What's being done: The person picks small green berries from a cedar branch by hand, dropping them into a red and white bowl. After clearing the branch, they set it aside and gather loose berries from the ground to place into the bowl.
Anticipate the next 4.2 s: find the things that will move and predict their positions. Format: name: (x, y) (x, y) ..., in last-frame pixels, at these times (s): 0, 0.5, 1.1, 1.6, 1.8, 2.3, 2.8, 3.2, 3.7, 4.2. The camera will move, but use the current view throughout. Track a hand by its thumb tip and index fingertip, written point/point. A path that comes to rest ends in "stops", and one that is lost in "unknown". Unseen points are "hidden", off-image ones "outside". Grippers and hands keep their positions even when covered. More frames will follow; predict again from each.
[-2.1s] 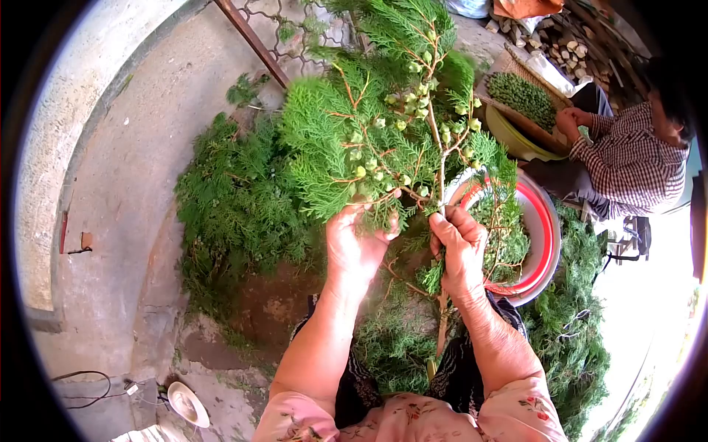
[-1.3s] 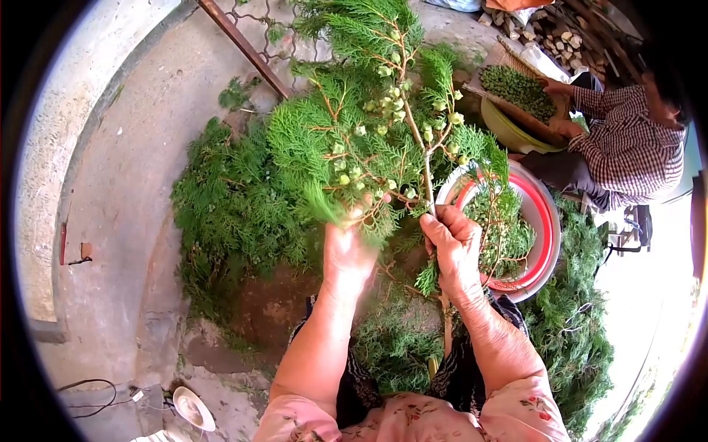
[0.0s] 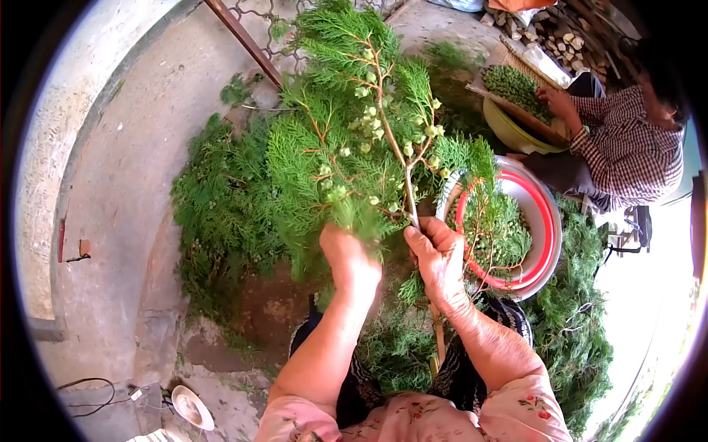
cedar branch with green berries: (400, 166) (418, 158) (417, 161) (419, 162) (421, 160) (434, 155) (414, 156) (403, 163) stops
left hand: (347, 207)/(355, 206) (324, 190)/(329, 191) (360, 183)/(375, 185) (413, 206)/(412, 189) (385, 195)/(396, 198) (360, 196)/(379, 199) (359, 210)/(357, 200) (357, 222)/(360, 205) (346, 224)/(351, 224) (349, 220)/(352, 208)
right hand: (411, 230)/(407, 230) (428, 219)/(426, 218) (426, 226)/(425, 223) (427, 223)/(428, 221) (428, 223)/(427, 223) (440, 213)/(434, 216) (434, 221)/(429, 221) (426, 227)/(422, 233) (425, 228)/(424, 236) (419, 230)/(417, 232)

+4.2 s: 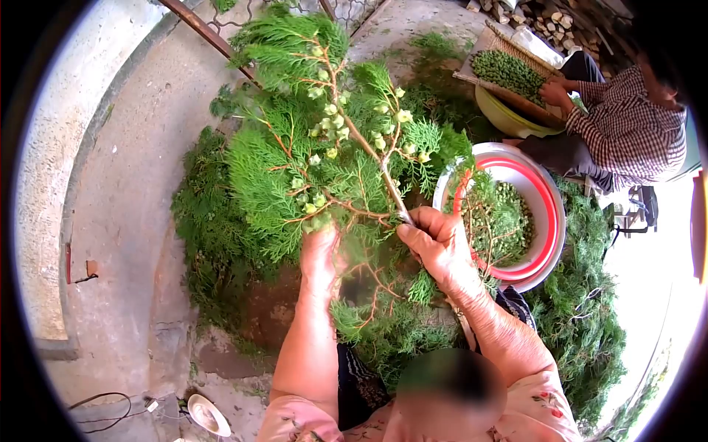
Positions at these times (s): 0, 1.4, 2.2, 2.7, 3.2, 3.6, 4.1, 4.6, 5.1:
cedar branch with green berries: (376, 165) (348, 195) (356, 187) (386, 190) (398, 192) (416, 180) (442, 173) (420, 169) (353, 191)
left hand: (330, 224)/(334, 211) (348, 227)/(359, 199) (321, 236)/(342, 227) (234, 221)/(244, 230) (507, 173)/(510, 186) (560, 186)/(533, 192) (439, 234)/(441, 223) (401, 218)/(406, 207) (354, 197)/(367, 197)
right hand: (400, 228)/(400, 230) (382, 257)/(383, 260) (386, 246)/(391, 245) (400, 228)/(398, 230) (408, 222)/(396, 219) (415, 225)/(415, 229) (440, 226)/(437, 232) (422, 231)/(417, 230) (385, 240)/(386, 237)

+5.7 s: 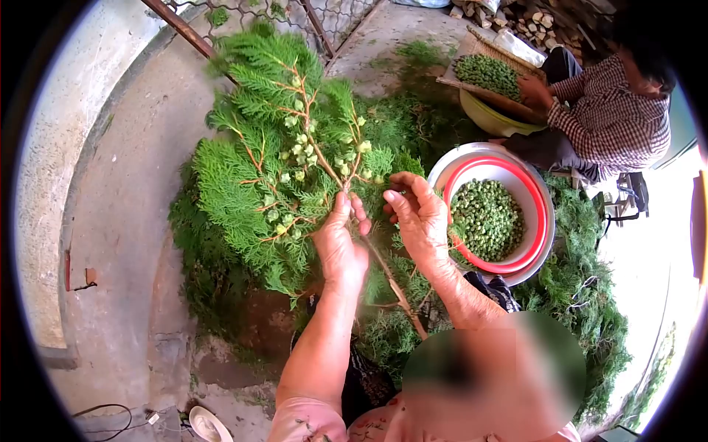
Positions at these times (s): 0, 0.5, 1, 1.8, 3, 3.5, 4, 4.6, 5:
cedar branch with green berries: (337, 190) (340, 193) (353, 194) (347, 193) (361, 194) (367, 197) (391, 194) (407, 192) (409, 193)
left hand: (338, 191)/(347, 186) (347, 195)/(354, 201) (361, 198)/(364, 204) (352, 200)/(359, 200) (365, 206)/(370, 215) (369, 207)/(376, 212) (393, 207)/(398, 216) (405, 209)/(410, 225) (406, 213)/(410, 226)
right hand: (389, 195)/(393, 179) (431, 163)/(424, 174) (378, 191)/(381, 185) (389, 183)/(380, 183) (388, 186)/(398, 165) (499, 160)/(495, 164) (522, 164)/(517, 156) (473, 166)/(469, 146) (473, 160)/(471, 159)

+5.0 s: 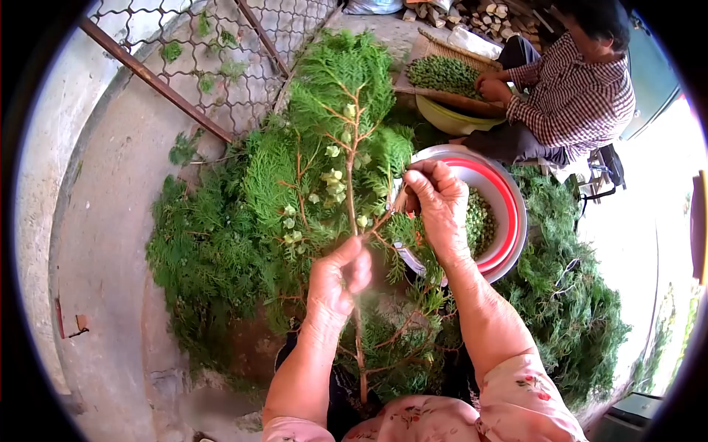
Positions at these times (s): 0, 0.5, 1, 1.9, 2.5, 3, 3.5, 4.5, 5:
cedar branch with green berries: (352, 215) (343, 217) (345, 219) (339, 222) (335, 222) (342, 221) (347, 220) (355, 223) (361, 225)
left hand: (351, 236)/(358, 248) (351, 241)/(354, 242) (357, 239)/(361, 241) (348, 239)/(348, 243) (344, 239)/(345, 242) (348, 237)/(350, 242) (350, 236)/(358, 245) (357, 234)/(364, 246) (369, 240)/(374, 248)
right hand: (414, 172)/(412, 171) (380, 196)/(381, 176) (391, 173)/(394, 182) (370, 197)/(368, 201) (354, 223)/(350, 202) (412, 191)/(405, 191) (477, 176)/(475, 167) (385, 241)/(380, 223) (396, 238)/(411, 228)

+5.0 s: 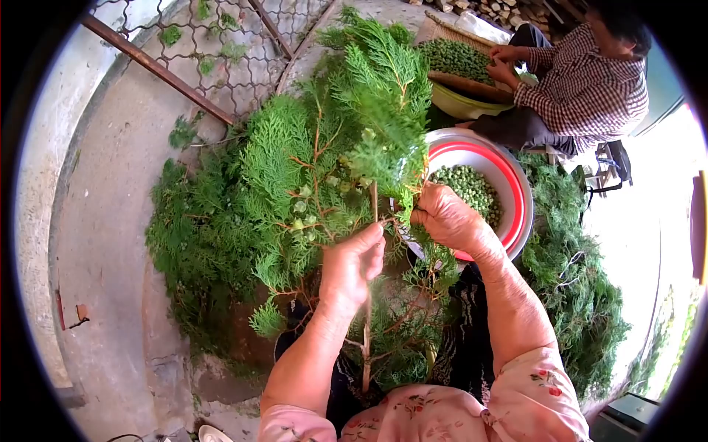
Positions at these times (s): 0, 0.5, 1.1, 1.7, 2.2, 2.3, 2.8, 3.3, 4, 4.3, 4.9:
cedar branch with green berries: (365, 208) (331, 205) (364, 206) (366, 208) (305, 200) (296, 198) (301, 193) (319, 190) (360, 169) (364, 164) (340, 168)
left hand: (373, 223)/(378, 231) (328, 215)/(342, 219) (362, 221)/(366, 246) (369, 224)/(372, 239) (291, 207)/(312, 214) (281, 205)/(303, 210) (291, 202)/(309, 203) (326, 210)/(338, 209) (357, 226)/(353, 212) (255, 217)/(267, 212) (297, 204)/(288, 200)
right hand: (401, 222)/(417, 211) (480, 187)/(470, 172) (399, 235)/(381, 197) (400, 212)/(398, 197) (490, 175)/(485, 165) (493, 172)/(489, 163) (437, 181)/(429, 173) (343, 229)/(339, 217) (361, 196)/(356, 189) (363, 192)/(358, 185) (349, 198)/(349, 200)

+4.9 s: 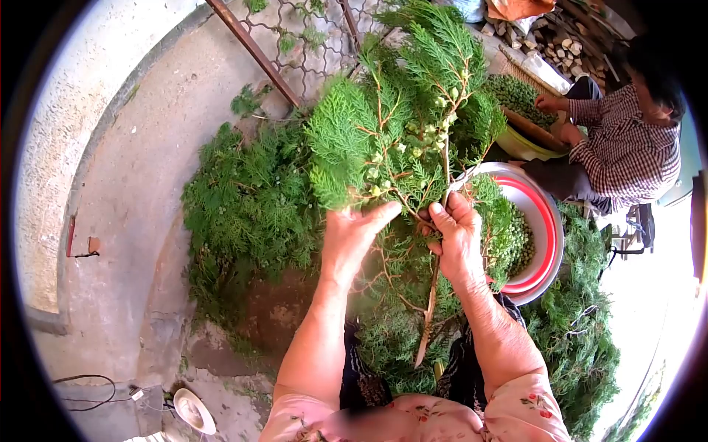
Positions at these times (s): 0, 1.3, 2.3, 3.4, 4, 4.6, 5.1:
cedar branch with green berries: (431, 175) (435, 184) (436, 310) (418, 335) (417, 334) (411, 333) (412, 331)
left hand: (393, 196)/(383, 190) (370, 220)/(374, 235) (386, 369)/(396, 383) (397, 371)/(383, 363) (357, 378)/(363, 386) (361, 379)/(360, 380) (339, 362)/(347, 365)
right hand: (433, 204)/(432, 206) (445, 201)/(440, 204) (468, 325)/(482, 311) (432, 340)/(440, 335) (430, 342)/(438, 335) (429, 343)/(433, 330) (429, 341)/(434, 329)

